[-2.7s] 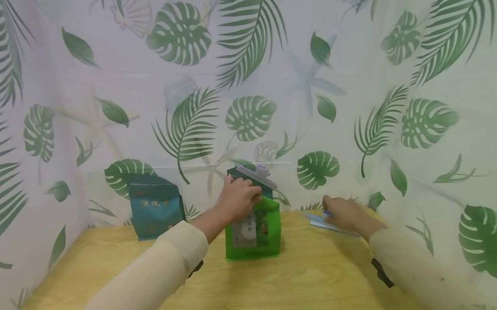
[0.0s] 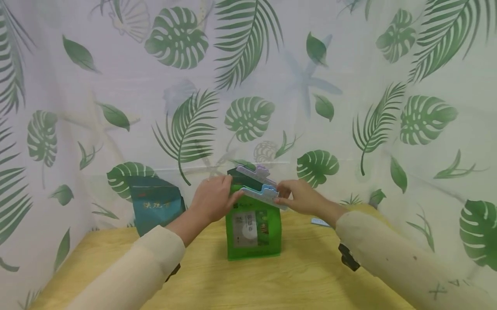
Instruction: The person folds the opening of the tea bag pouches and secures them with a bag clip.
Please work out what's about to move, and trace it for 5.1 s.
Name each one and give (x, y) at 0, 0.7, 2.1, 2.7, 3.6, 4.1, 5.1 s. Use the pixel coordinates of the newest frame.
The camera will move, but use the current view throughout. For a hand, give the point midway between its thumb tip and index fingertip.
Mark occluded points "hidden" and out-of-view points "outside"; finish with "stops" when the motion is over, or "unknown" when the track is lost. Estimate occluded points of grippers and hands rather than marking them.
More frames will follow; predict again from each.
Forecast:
bright green tea pouch: (254, 226) (258, 226) (251, 210) stops
teal tea pouch: (158, 209) (158, 209) (158, 209) (158, 209) (158, 209) (158, 209) (168, 223)
left hand: (245, 188) (238, 213) (234, 230) (204, 231) (162, 231) (158, 222) (165, 235)
right hand: (280, 194) (286, 230) (283, 234) (269, 237) (243, 240) (233, 237) (228, 236)

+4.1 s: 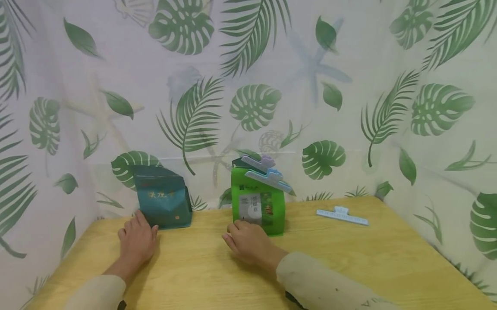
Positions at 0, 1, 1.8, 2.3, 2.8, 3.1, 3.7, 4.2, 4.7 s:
teal tea pouch: (163, 199) (173, 212) (184, 230) (192, 235) (203, 238) (213, 238) (235, 234) (253, 229) (261, 228)
left hand: (163, 212) (170, 225) (178, 237) (184, 239) (196, 241) (204, 240) (223, 236) (238, 234) (246, 231)
right hand: (237, 228) (232, 227) (222, 235) (230, 242) (243, 246) (250, 248) (270, 245) (285, 241) (294, 234)

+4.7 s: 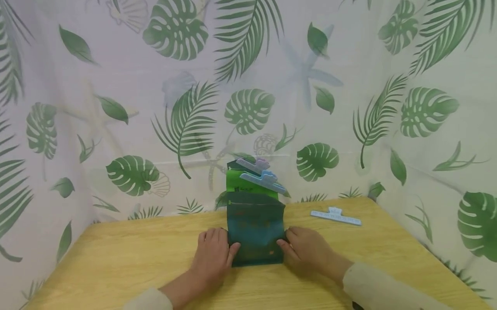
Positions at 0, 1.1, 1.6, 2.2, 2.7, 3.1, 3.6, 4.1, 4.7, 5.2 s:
light blue bag clip: (336, 216) (336, 216) (336, 216) (334, 216) (332, 216) (329, 218) (329, 218) (312, 206) (304, 208) (294, 210)
left hand: (242, 233) (264, 194) (265, 195) stops
right hand: (289, 235) (280, 201) (282, 203) (307, 199) (337, 202) (332, 210) (329, 209) (317, 198) (310, 199) (303, 201)

